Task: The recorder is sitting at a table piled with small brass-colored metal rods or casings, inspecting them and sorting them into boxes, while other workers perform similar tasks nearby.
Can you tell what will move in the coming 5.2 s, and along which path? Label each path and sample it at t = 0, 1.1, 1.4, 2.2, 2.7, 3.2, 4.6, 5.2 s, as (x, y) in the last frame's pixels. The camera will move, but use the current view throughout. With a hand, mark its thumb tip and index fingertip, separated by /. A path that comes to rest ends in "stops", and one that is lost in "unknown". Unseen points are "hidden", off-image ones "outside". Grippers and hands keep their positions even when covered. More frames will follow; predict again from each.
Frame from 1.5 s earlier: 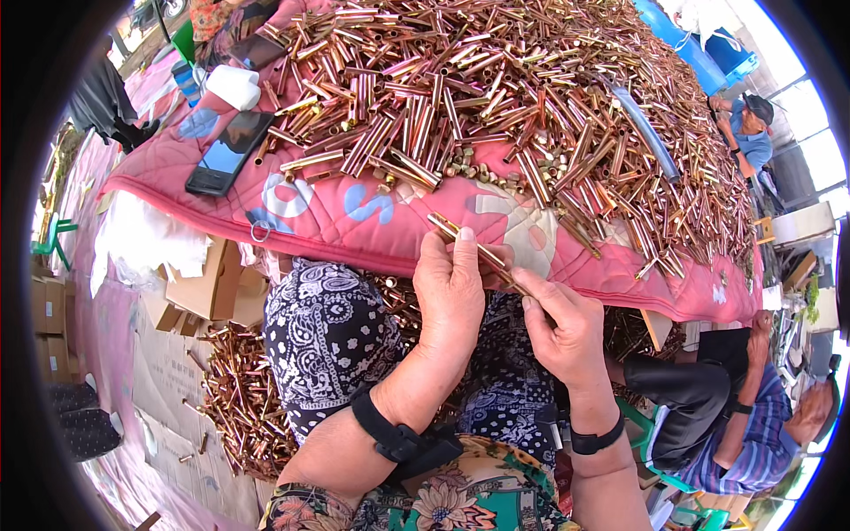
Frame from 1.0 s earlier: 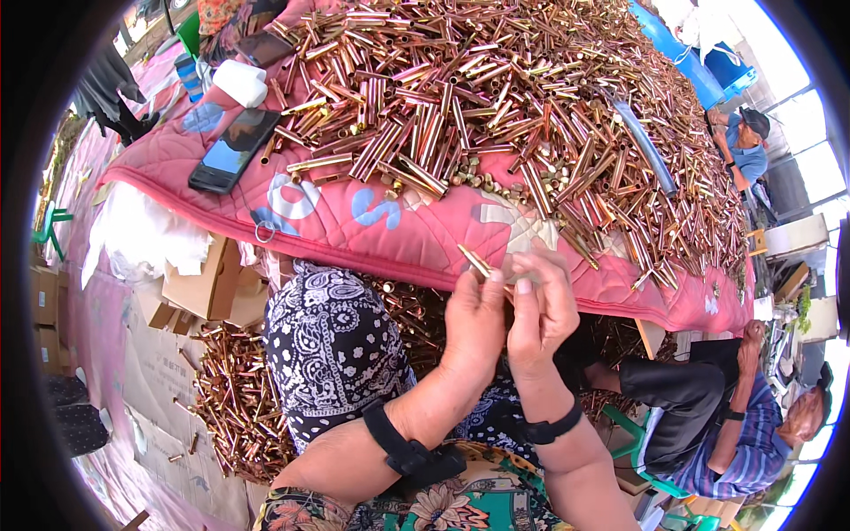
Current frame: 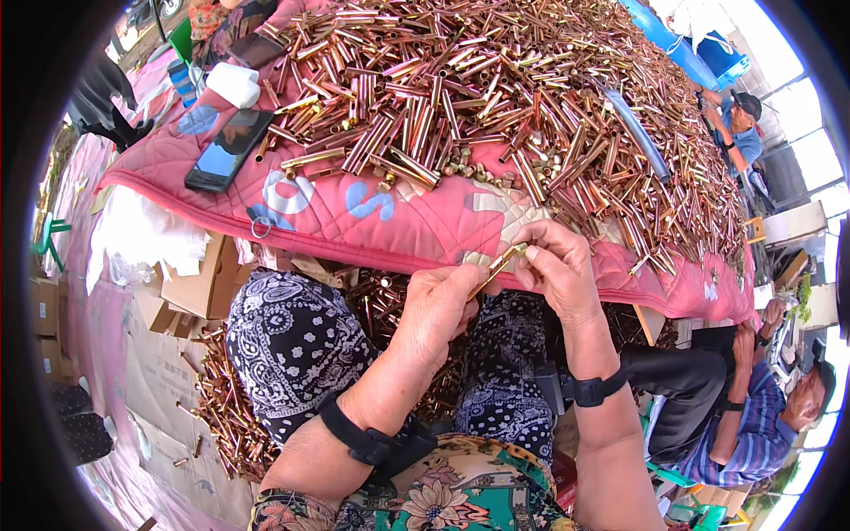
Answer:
brass-colored threaded bolt: (489, 275) (499, 284) (499, 290) (493, 299) hidden hidden hidden hidden
small brass hex nut: (521, 248) (521, 276) (525, 282) (513, 295) hidden hidden hidden hidden
brass-colored threaded bolt: hidden hidden hidden hidden (568, 233) (482, 268) (422, 267) (413, 265)
left hand: (482, 266)/(492, 291) (488, 289)/(479, 290) (487, 294)/(478, 295) (479, 304)/(469, 306) (487, 301)/(493, 277) (496, 277)/(500, 281) (405, 237)/(424, 253) (411, 248)/(422, 247)
right hand: (528, 250)/(518, 244) (526, 247)/(525, 277) (532, 262)/(526, 289) (520, 279)/(521, 313) (579, 257)/(587, 247) (599, 173)/(597, 160) (487, 201)/(488, 187) (521, 212)/(524, 188)

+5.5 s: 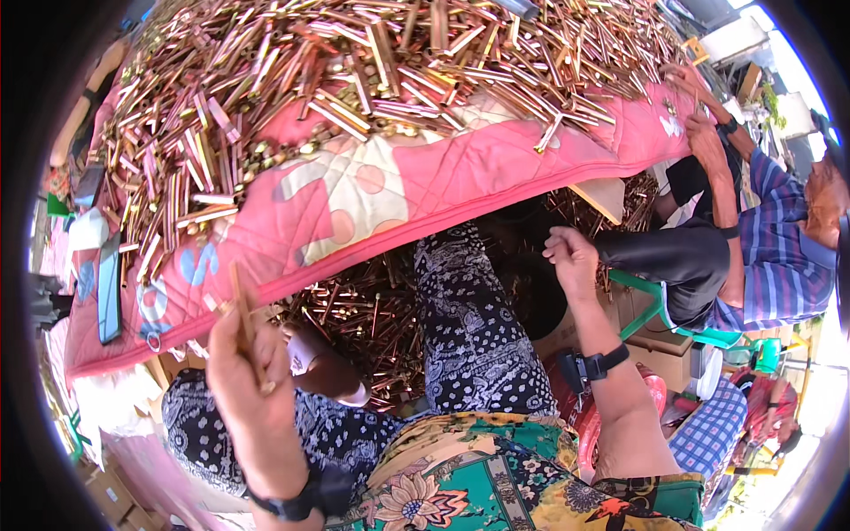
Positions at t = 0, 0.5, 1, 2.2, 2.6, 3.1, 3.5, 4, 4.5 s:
brass-colored threaded bolt: (248, 325) (117, 445) hidden (142, 391) (146, 388) (138, 400) (140, 412) (286, 269) (267, 254)
brass-colored metal sleeve: (215, 309) hidden hidden (137, 411) (141, 404) (130, 419) (116, 411) (264, 267) (248, 259)
handful of flat metal washers: hidden hidden hidden hidden hidden hidden (577, 293) (286, 151) (261, 165)
left hand: (225, 310)/(245, 295) (112, 409)/(112, 383) (132, 423)/(130, 416) (146, 405)/(147, 394) (149, 398)/(152, 388) (141, 411)/(139, 398) (125, 404)/(130, 389) (277, 263)/(291, 260) (264, 252)/(272, 262)
right hand: (558, 237)/(551, 230) (545, 296)/(541, 291) (398, 216)/(400, 200) (283, 222)/(280, 207) (339, 229)/(334, 214) (514, 284)/(509, 271) (574, 286)/(567, 272) (324, 130)/(313, 116) (311, 122)/(307, 120)

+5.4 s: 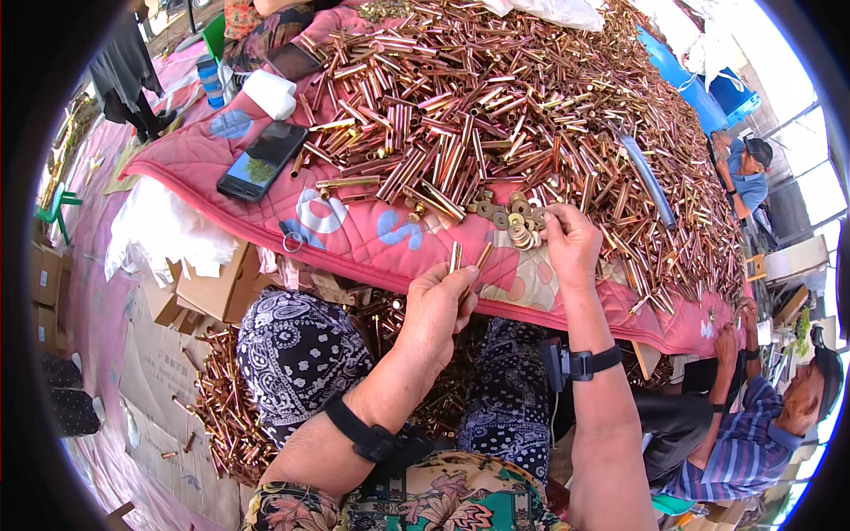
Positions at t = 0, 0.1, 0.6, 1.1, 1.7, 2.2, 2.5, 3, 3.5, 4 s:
brass-colored threaded bolt: (478, 267) (479, 266) (492, 282) (487, 275) (486, 284) (488, 291) (480, 283) (408, 298) (401, 265) (460, 292)
brass-colored metal sleeve: (456, 260) (455, 260) (464, 266) (456, 268) (479, 265) (560, 239) (531, 257) (412, 293) hidden hidden
left hand: (474, 268)/(472, 278) (474, 270)/(472, 280) (481, 276)/(484, 294) (480, 270)/(482, 295) (493, 298)/(488, 306) (481, 293)/(471, 313) (469, 281)/(467, 303) (374, 256)/(387, 259) (391, 274)/(392, 271) (446, 293)/(447, 300)
right hand: (548, 218)/(547, 210) (535, 231)/(536, 224) (526, 264)/(528, 253) (525, 280)/(531, 261) (497, 267)/(489, 261) (567, 230)/(574, 208) (539, 245)/(543, 228) (422, 267)/(421, 276) (420, 223)/(424, 209) (489, 277)/(482, 266)

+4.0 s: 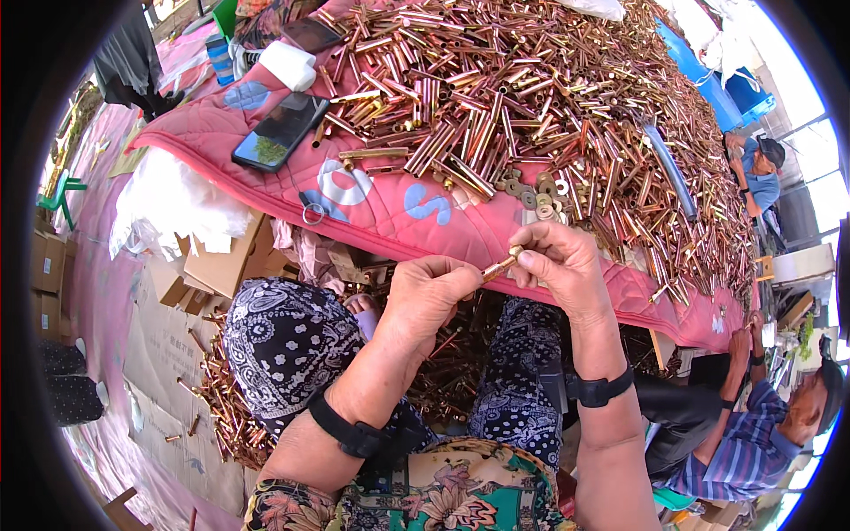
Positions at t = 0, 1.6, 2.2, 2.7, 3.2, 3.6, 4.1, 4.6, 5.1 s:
brass-colored threaded bolt: (491, 271) (521, 311) (519, 310) (506, 309) hidden hidden hidden hidden hidden
small brass hex nut: (515, 251) (540, 309) (540, 311) (530, 308) hidden hidden hidden hidden hidden
brass-colored threaded bolt: hidden hidden hidden hidden hidden (494, 253) (489, 248) (506, 247) (446, 237)
left hand: (478, 272)/(477, 279) (507, 314)/(502, 308) (502, 311)/(497, 307) (505, 309)/(505, 290) (516, 298)/(516, 287) (495, 252)/(512, 263) (490, 254)/(501, 263) (494, 254)/(512, 261) (432, 234)/(456, 253)
right hand: (522, 256)/(516, 245) (549, 294)/(538, 309) (546, 299)/(539, 316) (593, 225)/(588, 245) (605, 175)/(614, 184) (524, 290)/(516, 273) (528, 206)/(536, 194) (521, 240)/(520, 224) (472, 198)/(472, 184)

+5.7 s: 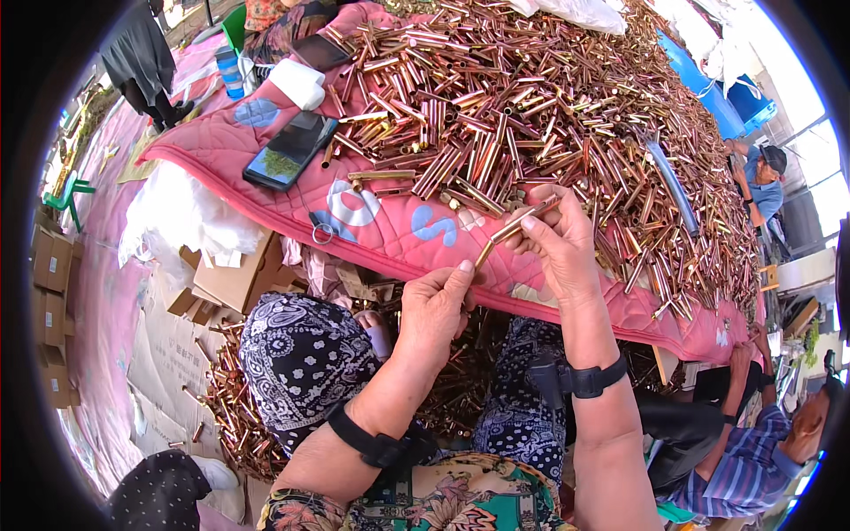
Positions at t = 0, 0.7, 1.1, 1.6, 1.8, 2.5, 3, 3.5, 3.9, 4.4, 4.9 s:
brass-colored threaded bolt: (479, 262) (432, 272) (445, 256) (488, 274) (509, 284) (530, 308) (525, 315) (518, 319) hidden hidden hidden
brass-colored metal sleeve: (526, 219) (429, 281) hidden hidden hidden hidden hidden hidden hidden hidden hidden
small brass hex nut: hidden hidden (454, 205) (506, 260) (528, 274) (543, 308) (538, 313) (532, 317) hidden hidden hidden
left hand: (467, 263)/(483, 281) (415, 248)/(438, 251) (438, 262)/(439, 260) (475, 279)/(475, 274) (496, 289)/(496, 284) (523, 311)/(521, 305) (514, 317)/(513, 311) (509, 325)/(507, 316) (510, 319)/(507, 305) (514, 320)/(514, 311) (514, 318)/(514, 307)
right hand: (533, 214)/(538, 193) (436, 261)/(436, 272) (455, 209)/(466, 202) (510, 265)/(505, 256) (531, 278)/(527, 275) (546, 296)/(543, 303) (542, 305)/(538, 315) (545, 300)/(540, 315) (645, 230)/(649, 236) (640, 213)/(645, 224) (630, 215)/(641, 221)

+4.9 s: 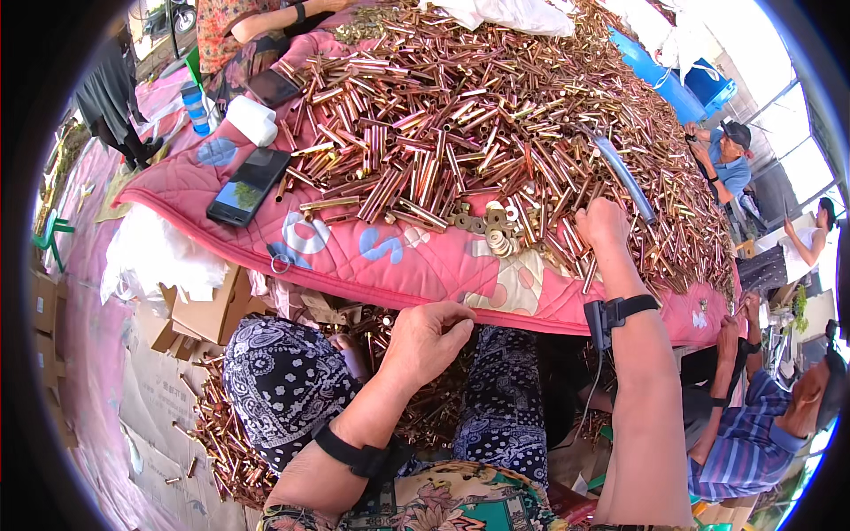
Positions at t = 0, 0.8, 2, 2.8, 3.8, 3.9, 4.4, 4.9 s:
brass-colored threaded bolt: hidden (386, 267) (401, 272) (393, 273) (386, 272) (386, 272) (415, 281) (426, 290)
left hand: (466, 326)/(466, 315) (383, 277)/(405, 289) (396, 282)/(415, 292) (379, 279)/(400, 293) (376, 275)/(397, 293) (376, 274)/(396, 292) (400, 281)/(416, 304) (414, 289)/(421, 312)
right hand: (582, 211)/(594, 216) (414, 228)/(417, 218) (466, 223)/(472, 216) (424, 246)/(421, 234) (418, 231)/(431, 220) (425, 229)/(437, 220) (470, 239)/(461, 234) (478, 248)/(467, 242)

